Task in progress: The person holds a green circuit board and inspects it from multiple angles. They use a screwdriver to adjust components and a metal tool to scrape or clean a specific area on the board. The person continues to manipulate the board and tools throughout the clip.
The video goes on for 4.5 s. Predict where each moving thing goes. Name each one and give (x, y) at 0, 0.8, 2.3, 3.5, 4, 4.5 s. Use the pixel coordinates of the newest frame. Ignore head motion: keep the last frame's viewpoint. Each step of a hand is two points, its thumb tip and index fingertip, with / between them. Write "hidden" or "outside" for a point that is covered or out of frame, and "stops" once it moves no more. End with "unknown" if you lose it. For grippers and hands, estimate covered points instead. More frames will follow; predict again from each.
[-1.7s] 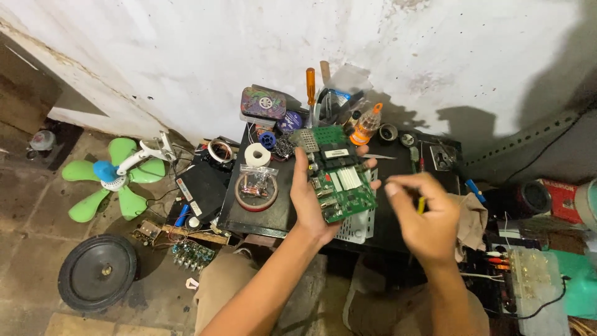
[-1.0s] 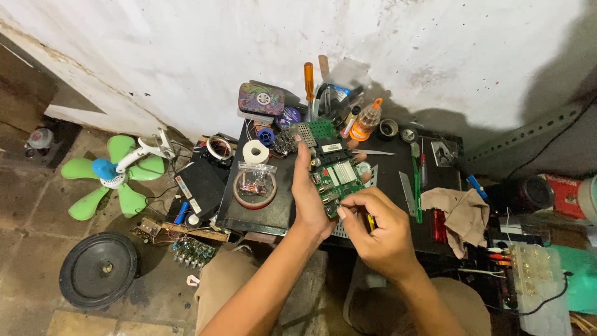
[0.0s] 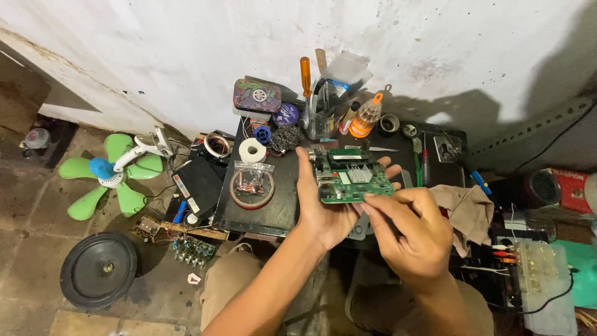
green circuit board: (349, 174) (368, 163) (341, 164) (338, 162) stops
yellow and black screwdriver: (422, 209) (441, 214) hidden hidden hidden hidden
left hand: (296, 147)/(378, 151) (327, 140)/(389, 149) (298, 147)/(366, 137) (283, 160)/(375, 127) stops
right hand: (366, 202)/(371, 196) (408, 174)/(416, 170) (353, 203)/(370, 200) (332, 222)/(345, 223) (330, 221)/(341, 223) (329, 222)/(339, 224)

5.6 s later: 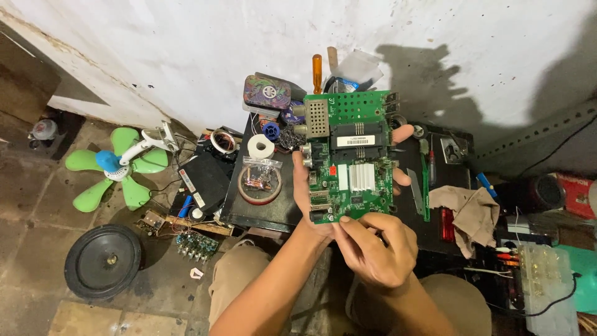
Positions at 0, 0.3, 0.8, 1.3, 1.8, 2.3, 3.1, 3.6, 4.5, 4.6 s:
yellow and black screwdriver: hidden hidden (376, 241) (371, 241) (363, 241) (363, 241) (362, 240) (365, 239) stops
left hand: (295, 152)/(406, 130) (296, 153)/(403, 129) (297, 146)/(385, 122) (296, 148)/(392, 117) (291, 146)/(397, 122) (291, 145)/(397, 123) (289, 145)/(404, 130) (294, 144)/(396, 122) stops
right hand: (339, 217)/(345, 219) (337, 218)/(341, 219) (339, 219)/(340, 219) (340, 220)/(332, 217) (333, 223)/(327, 217) stops

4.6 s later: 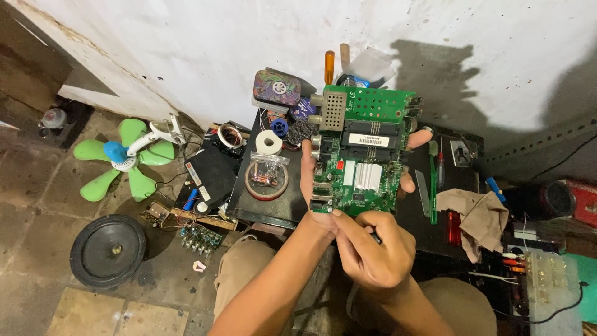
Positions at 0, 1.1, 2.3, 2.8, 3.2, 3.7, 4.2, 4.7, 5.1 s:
green circuit board: (362, 152) (365, 150) (379, 164) (374, 160) (373, 160) (370, 159) (367, 159) stops
yellow and black screwdriver: (376, 237) hidden (450, 221) (503, 193) (532, 186) (466, 188) (455, 188) (442, 188) (432, 188)
left hand: (309, 140)/(409, 120) (319, 134)/(399, 119) (336, 138)/(414, 155) (325, 133)/(395, 131) (323, 134)/(398, 133) (319, 132)/(399, 134) (315, 131)/(406, 134) (317, 133)/(395, 129) (327, 135)/(391, 124)
right hand: (348, 217)/(338, 211) (350, 210)/(351, 208) (396, 198)/(400, 188) (461, 213)/(503, 195) (493, 197)/(524, 188) (438, 182)/(446, 161) (408, 192)/(403, 183) (401, 196)/(405, 179) (448, 162)/(450, 152)

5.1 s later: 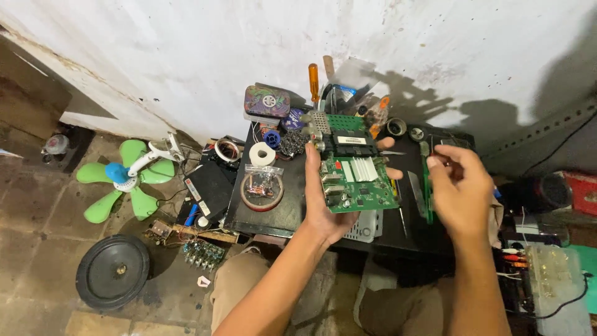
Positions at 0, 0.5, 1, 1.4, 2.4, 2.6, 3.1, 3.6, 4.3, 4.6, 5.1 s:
green circuit board: (351, 162) (344, 157) (346, 155) (343, 155) (341, 153) (342, 152) (343, 152) (336, 160) stops
left hand: (312, 142)/(374, 128) (319, 151)/(365, 134) (326, 158)/(362, 134) (318, 156)/(362, 129) (316, 158)/(361, 135) (317, 161)/(362, 136) (320, 160)/(363, 135) (306, 146)/(359, 143) (315, 146)/(356, 144) (312, 144)/(355, 142) (322, 147)/(355, 145)
right hand: (435, 161)/(437, 151) (357, 212)/(356, 202) (355, 213)/(356, 208) (353, 213)/(352, 207) (353, 216)/(354, 207) (351, 217)/(354, 208) (355, 214)/(355, 209) (366, 197)/(358, 196) (367, 191)/(356, 195) (363, 197)/(354, 195) (358, 196)/(356, 194)

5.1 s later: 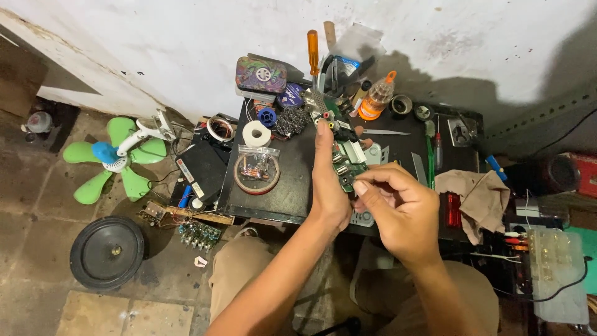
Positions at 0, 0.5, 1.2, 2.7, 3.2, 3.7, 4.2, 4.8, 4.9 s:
green circuit board: (340, 145) (338, 146) (343, 146) (341, 145) (354, 156) (358, 156) (356, 155) (343, 143) (342, 143)
left hand: (321, 128)/(357, 126) (321, 124)/(349, 120) (324, 125)/(358, 125) (317, 127)/(355, 130) (325, 125)/(365, 137) (322, 122)/(381, 139) (315, 122)/(374, 142) (362, 116)/(318, 145) (361, 117)/(307, 136)
right hand: (360, 183)/(357, 181) (358, 185)/(356, 184) (363, 181)/(356, 183) (357, 182)/(355, 183) (368, 177)/(359, 170) (396, 164)/(396, 157) (379, 171)/(376, 160) (386, 170)/(380, 173) (384, 169)/(379, 174)

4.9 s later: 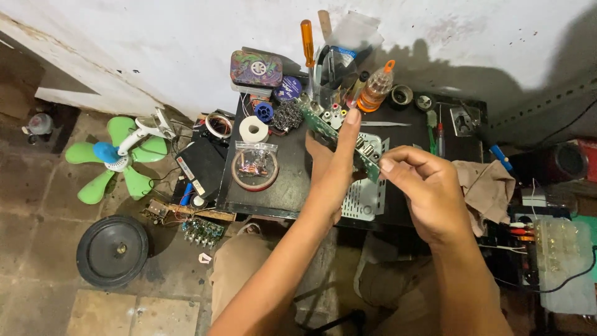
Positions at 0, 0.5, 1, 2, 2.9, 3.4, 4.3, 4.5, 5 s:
green circuit board: (340, 137) (340, 131) (351, 130) (346, 128) (337, 125) stops
left hand: (356, 109)/(304, 130) (356, 110)/(309, 125) (356, 129)/(382, 130) (317, 164)/(379, 85) (348, 148)/(365, 102) (354, 148)/(365, 96) (355, 148)/(364, 100) (347, 145)/(368, 114) (350, 147)/(362, 100)
right hand: (384, 163)/(378, 167) (381, 168)/(375, 173) (354, 200)/(360, 192) (342, 204)/(351, 197) (357, 192)/(356, 186) (359, 190)/(358, 187) stops

